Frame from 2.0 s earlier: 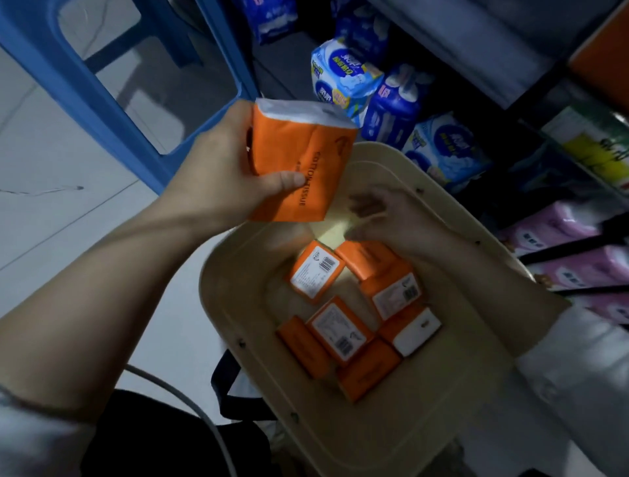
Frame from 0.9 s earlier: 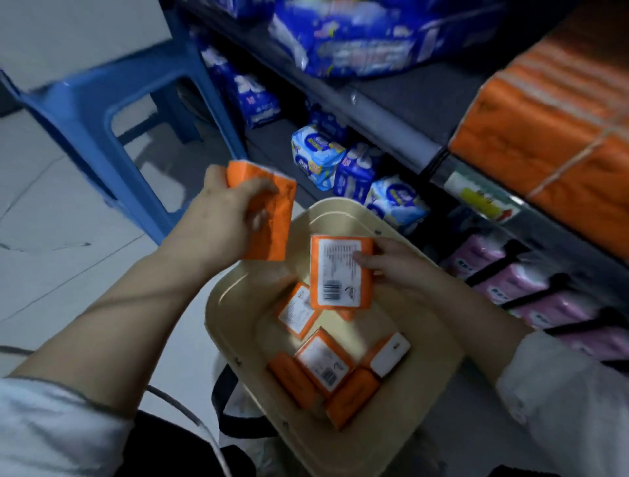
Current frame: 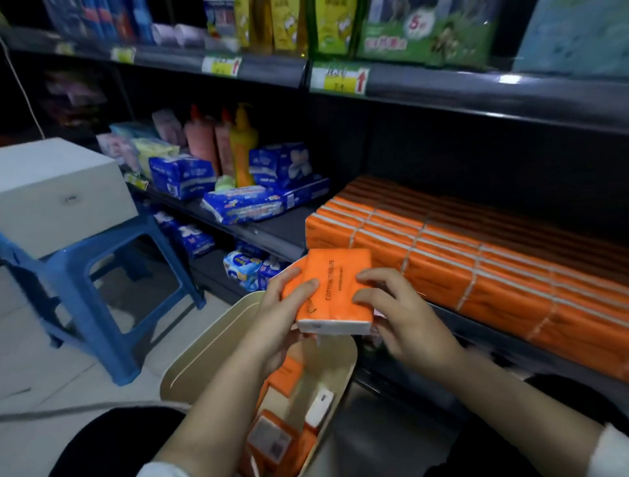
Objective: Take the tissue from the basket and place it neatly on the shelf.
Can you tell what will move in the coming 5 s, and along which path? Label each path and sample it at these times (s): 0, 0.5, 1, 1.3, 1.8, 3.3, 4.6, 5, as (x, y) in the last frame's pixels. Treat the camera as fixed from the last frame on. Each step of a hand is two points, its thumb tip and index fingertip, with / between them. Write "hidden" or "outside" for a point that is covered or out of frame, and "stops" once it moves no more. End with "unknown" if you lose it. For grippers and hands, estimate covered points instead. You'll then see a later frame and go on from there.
orange tissue pack: (293, 280) (368, 263) (499, 254) (594, 305) outside outside (623, 331) outside
orange tissue pack: (336, 290) (431, 305) (604, 297) outside outside outside outside outside
left hand: (319, 279)/(307, 267) (401, 295)/(384, 249) (532, 275)/(499, 236) (584, 305)/(567, 253) (628, 334)/(620, 283) outside/(613, 255) (624, 327)/(594, 267) (622, 324)/outside
right hand: (373, 319)/(351, 292) (449, 290)/(455, 259) (574, 321)/(576, 286) outside outside outside outside outside

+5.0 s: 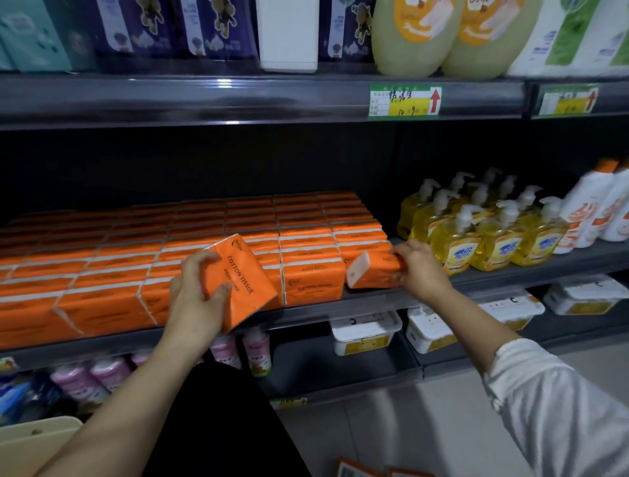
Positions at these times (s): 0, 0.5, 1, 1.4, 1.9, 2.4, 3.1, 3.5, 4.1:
orange tissue pack: (237, 280) (274, 271) (297, 269) (277, 295) (262, 295) (202, 292) outside outside (21, 237)
orange tissue pack: (375, 269) (340, 275) (329, 310) (394, 267) (366, 273) (361, 274) hidden hidden hidden
left hand: (229, 280)/(224, 253) (305, 287)/(296, 269) (324, 322)/(312, 289) (287, 315)/(280, 260) (271, 315)/(241, 251) (212, 318)/(153, 232) outside outside outside
right hand: (394, 273)/(391, 249) (343, 296)/(332, 284) (340, 303)/(328, 267) (408, 269)/(410, 247) (385, 276)/(384, 250) (225, 280)/(235, 246) outside (23, 237)/(34, 224) (41, 221)/(60, 220)

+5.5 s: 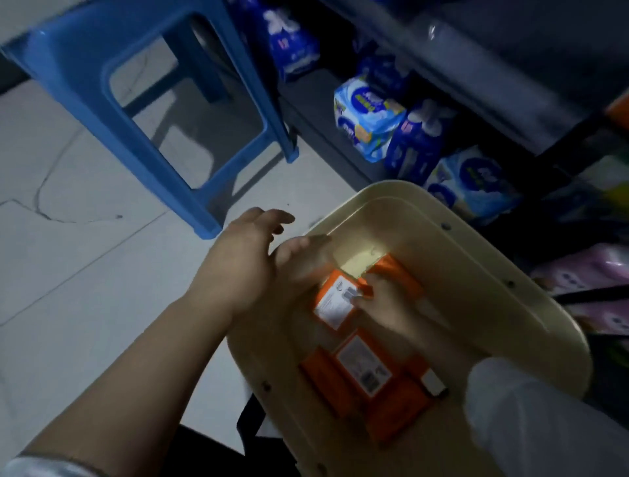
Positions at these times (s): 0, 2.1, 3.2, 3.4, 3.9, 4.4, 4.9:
orange tissue pack: (339, 300) (260, 221) (284, 215) (296, 226) (437, 217) hidden hidden
orange tissue pack: (395, 274) (380, 280) (370, 302) (387, 290) outside hidden hidden
left hand: (310, 236)/(299, 211) (254, 212)/(233, 203) (281, 200)/(247, 183) (288, 205)/(250, 178) (414, 226)/(448, 244) unknown
right hand: (349, 298)/(360, 280) (376, 303)/(369, 280) (385, 305)/(390, 288) (391, 302)/(401, 277) outside unknown

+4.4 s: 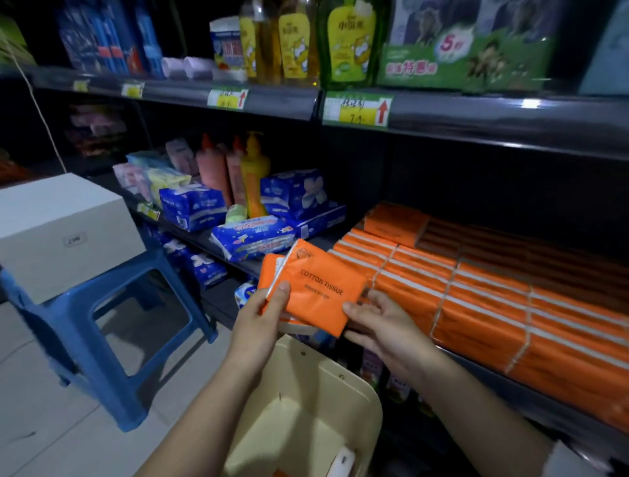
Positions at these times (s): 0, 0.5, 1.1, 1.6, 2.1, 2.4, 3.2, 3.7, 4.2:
orange tissue pack: (277, 285) (344, 268) (365, 264) (368, 263) (384, 282) (381, 267) (364, 265) (512, 256) (532, 254)
orange tissue pack: (319, 286) (445, 245) (453, 240) stops
left hand: (289, 280)/(297, 299) (339, 279)/(324, 249) (356, 275)/(344, 252) (360, 273)/(348, 249) (366, 277)/(361, 245) (362, 269)/(341, 243) (350, 268)/(339, 251) (401, 300)/(397, 281) (405, 311)/(408, 288)
right hand: (341, 304)/(345, 288) (469, 252)/(467, 256) (479, 235)/(476, 240) (478, 235)/(475, 244) (403, 268)/(397, 254) (408, 287)/(406, 257) (395, 275)/(390, 270) (542, 268)/(537, 268) (569, 255)/(564, 254)

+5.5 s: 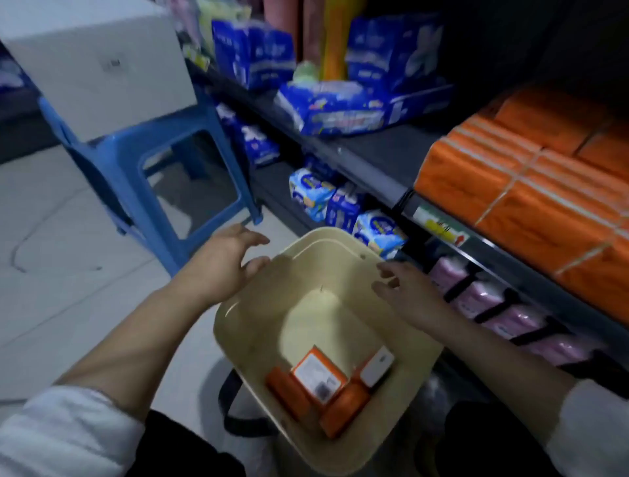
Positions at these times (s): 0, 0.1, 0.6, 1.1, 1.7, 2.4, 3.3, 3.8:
orange tissue pack: (318, 376) (318, 376) (318, 376) (306, 362) (259, 257) (255, 239) (382, 257) (427, 184)
orange tissue pack: (288, 392) (288, 392) (288, 392) (288, 392) (288, 392) (304, 344) (440, 223) (469, 217)
left hand: (268, 259)/(266, 240) (264, 262)/(264, 241) (273, 268)/(277, 254) (270, 283)/(273, 265) (267, 250)/(255, 231) (252, 224)/(244, 199) (361, 195)/(382, 198) (441, 201)/(408, 162)
right hand: (371, 284)/(374, 264) (350, 293)/(355, 276) (310, 348)/(318, 344) (303, 358)/(307, 350) (281, 333)/(289, 312) (302, 346)/(306, 340) (474, 254)/(442, 211) (515, 233)/(527, 173)

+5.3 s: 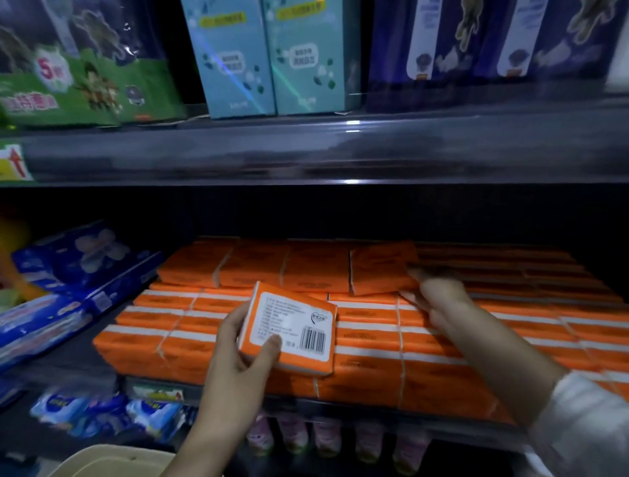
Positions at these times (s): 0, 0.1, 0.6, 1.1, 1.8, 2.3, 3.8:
orange tissue pack: (290, 329) (293, 329) (342, 301) (354, 321) (435, 313) (465, 273) hidden
orange tissue pack: (384, 268) (381, 269) (398, 272) (398, 272) (398, 272) (398, 272) hidden
left hand: (279, 336)/(264, 304) (281, 333)/(264, 302) (317, 335)/(343, 295) (279, 357)/(269, 316) (387, 342)/(349, 295) (370, 364)/(361, 326) outside
right hand: (404, 265)/(416, 265) (400, 266)/(410, 265) (407, 271)/(381, 286) (384, 328)/(378, 304) (472, 329)/(476, 309) (485, 278)/(493, 272) outside

